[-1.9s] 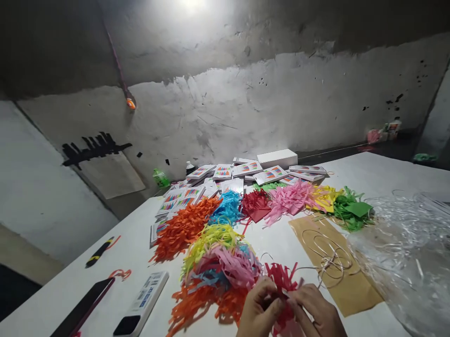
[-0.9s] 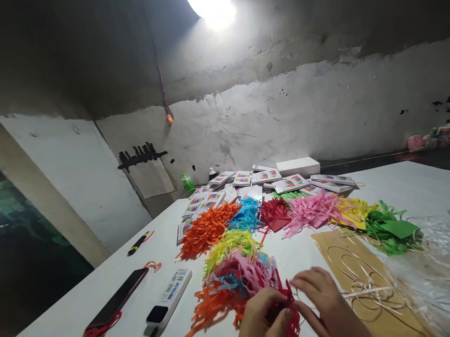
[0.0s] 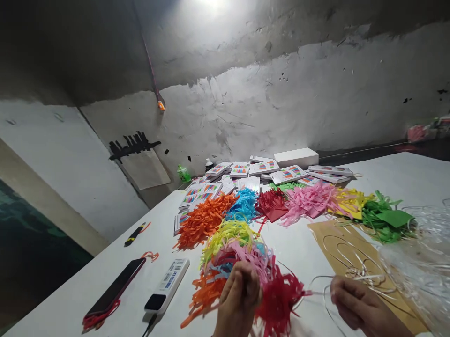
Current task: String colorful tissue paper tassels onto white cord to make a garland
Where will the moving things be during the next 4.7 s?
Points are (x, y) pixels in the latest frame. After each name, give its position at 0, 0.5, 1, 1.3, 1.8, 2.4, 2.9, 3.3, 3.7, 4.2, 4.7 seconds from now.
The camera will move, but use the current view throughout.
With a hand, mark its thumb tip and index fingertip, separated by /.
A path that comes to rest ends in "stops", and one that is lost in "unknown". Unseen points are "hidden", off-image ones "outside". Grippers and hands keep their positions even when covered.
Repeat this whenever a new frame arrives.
red tissue paper tassel: (279, 300) (297, 274) (300, 283) (303, 282) (304, 297) (303, 298) (303, 302) (304, 301) (304, 302) (305, 304) (309, 307)
white cord: (348, 270) (342, 274) (344, 266) (354, 264) (351, 271) (358, 271) stops
left hand: (242, 276)/(253, 281) (257, 254)/(266, 256) (265, 254)/(268, 261) (320, 295)/(320, 283) (305, 285)/(307, 280) (296, 273)/(297, 279) (298, 291)/(301, 294) (301, 304)/(308, 308) (301, 315)/(312, 318) (316, 310)/(308, 320) (317, 306)/(308, 317)
right hand: (330, 280)/(332, 297) (346, 261)/(340, 263) (338, 273)/(334, 275) (328, 274)/(326, 289) (356, 272)/(353, 269) (313, 286)/(315, 297) (311, 293)/(308, 296) (314, 302)/(321, 319) (315, 296)/(321, 313) (314, 298)/(316, 312) (315, 307)/(309, 310)

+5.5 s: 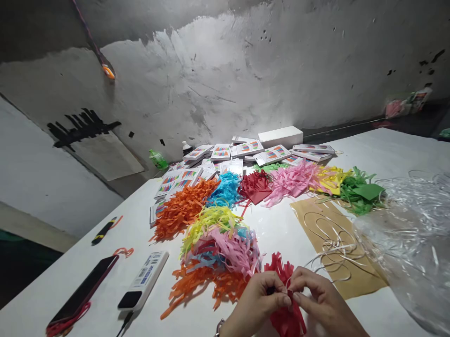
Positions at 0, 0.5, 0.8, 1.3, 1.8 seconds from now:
red tissue paper tassel: (285, 297) (284, 301) (282, 302) (286, 305) (287, 307)
left hand: (297, 300)/(285, 302) (299, 305)/(286, 305) (299, 299)/(286, 298) (280, 281)/(287, 281) (277, 293)/(288, 296)
right hand: (292, 295)/(289, 301) (292, 299)/(287, 298) (291, 295)/(292, 302) (295, 288)/(291, 282) (293, 287)/(293, 289)

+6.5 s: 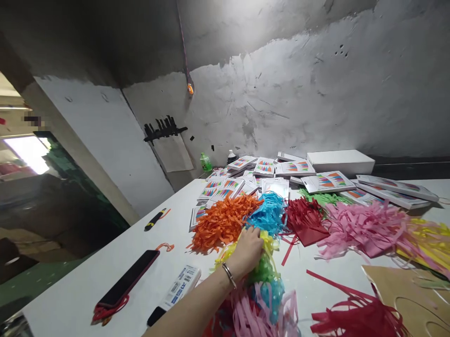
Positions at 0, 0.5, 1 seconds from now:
white cord: (422, 309) (422, 309) outside
light green tissue paper tassel: (264, 266) (269, 272) (279, 322)
left hand: (266, 255)/(263, 253) (263, 261)/(270, 260) (289, 314)/(283, 312)

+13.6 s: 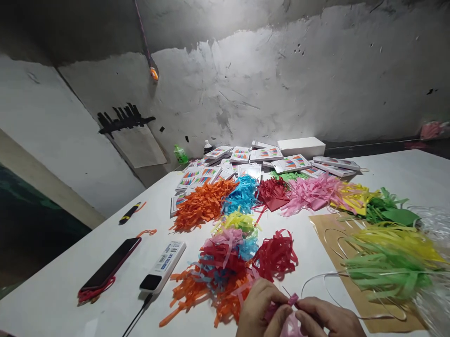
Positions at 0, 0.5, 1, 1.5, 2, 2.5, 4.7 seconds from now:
red tissue paper tassel: (275, 256) (275, 256) (275, 256) (283, 253) (304, 294) (307, 318) hidden
white cord: hidden hidden (329, 274) (326, 275) (348, 254) (349, 267) hidden
pink tissue paper tassel: (288, 320) (290, 322) (274, 309) (301, 323) stops
left hand: (289, 306)/(290, 309) (295, 314)/(294, 316) (317, 325)/(318, 321) (290, 236)/(289, 238) (306, 274)/(297, 273) (306, 300)/(301, 287) unknown

